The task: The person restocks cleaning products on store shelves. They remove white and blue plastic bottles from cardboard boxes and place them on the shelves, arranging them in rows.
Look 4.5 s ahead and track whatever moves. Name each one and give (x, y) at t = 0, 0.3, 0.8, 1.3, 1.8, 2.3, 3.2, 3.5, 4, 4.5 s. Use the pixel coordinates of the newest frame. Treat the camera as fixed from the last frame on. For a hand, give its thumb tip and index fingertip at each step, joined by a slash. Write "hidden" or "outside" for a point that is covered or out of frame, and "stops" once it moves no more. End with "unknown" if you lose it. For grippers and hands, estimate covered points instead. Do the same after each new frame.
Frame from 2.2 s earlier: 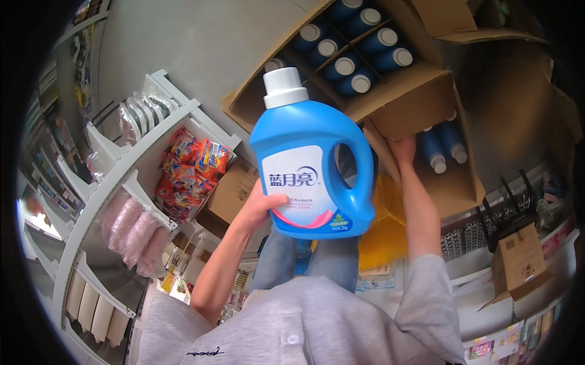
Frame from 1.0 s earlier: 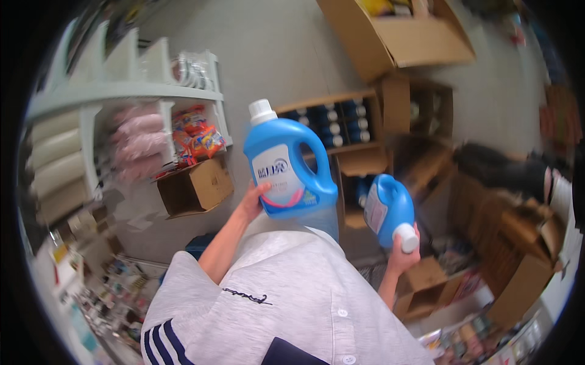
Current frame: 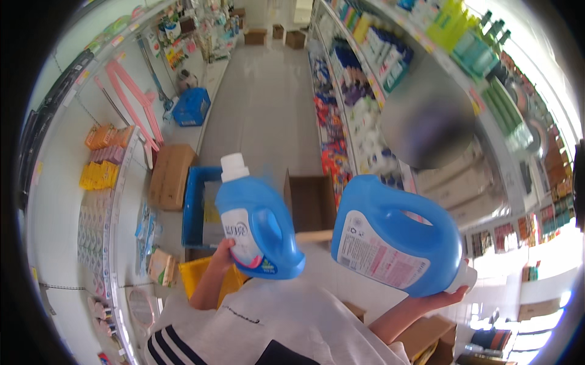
blue laundry detergent bottle with white cap: (256, 224) (269, 182) (261, 129) (242, 77) (240, 56) (242, 37) (276, 9) (288, 8) (294, 3) (294, 2)
blue laundry detergent bottle with white cap: (398, 237) (380, 164) (370, 121) (380, 48) (369, 9) outside outside outside outside outside
left hand: (232, 242)/(245, 229) (247, 202)/(255, 191) (244, 137)/(252, 136) (226, 81)/(233, 85) (228, 58)/(232, 61) (234, 38)/(237, 41) (269, 7)/(273, 11) (280, 6)/(285, 9) (287, 1)/(292, 4) outside/(292, 3)
right hand: (467, 285)/(464, 259) (439, 184)/(423, 163) (376, 115)/(369, 105) (362, 50)/(362, 43) (363, 20)/(364, 16) outside outside outside outside unknown

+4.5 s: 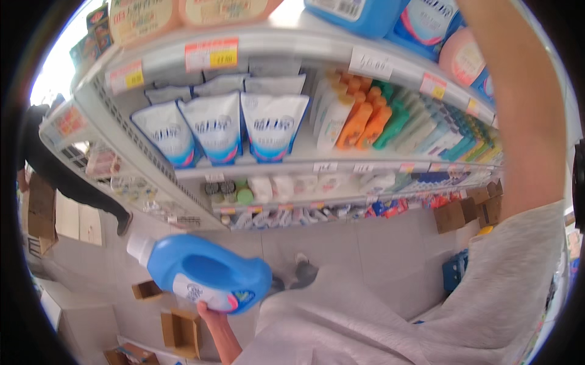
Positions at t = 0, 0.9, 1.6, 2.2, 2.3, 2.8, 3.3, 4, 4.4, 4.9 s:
blue laundry detergent bottle with white cap: (206, 272) (236, 238) (230, 245) (228, 121) (238, 99) (460, 37) outside outside outside outside
peach detergent bottle with floral label: (229, 9) (229, 9) (229, 9) (229, 9) (229, 9) (229, 9) outside outside outside (148, 30)
left hand: (201, 302)/(202, 279) (219, 266)/(221, 249) (226, 272)/(220, 257) (202, 198)/(191, 153) (208, 179)/(200, 122) (453, 140)/(393, 7) outside outside unknown

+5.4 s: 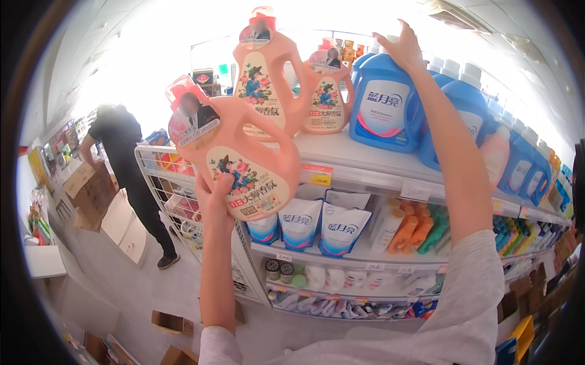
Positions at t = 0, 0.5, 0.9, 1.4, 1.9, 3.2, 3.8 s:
peach detergent bottle with floral label: (236, 155) (230, 182) (226, 204) (276, 178) (383, 181) (268, 86) (269, 86)
peach detergent bottle with floral label: (326, 91) (325, 93) (301, 88) hidden hidden (343, 20) (323, 69)
left hand: (228, 176)/(216, 155) (220, 209)/(207, 184) (223, 229)/(208, 202) (254, 190)/(244, 163) (392, 156)/(378, 121) (264, 121)/(230, 96) (270, 124)/(233, 99)
right hand: (370, 38)/(392, 22) (303, 60)/(318, 57) (285, 56)/(297, 53) (322, 49)/(307, 51) (414, 115)/(397, 94) outside (304, 47)/(319, 42)

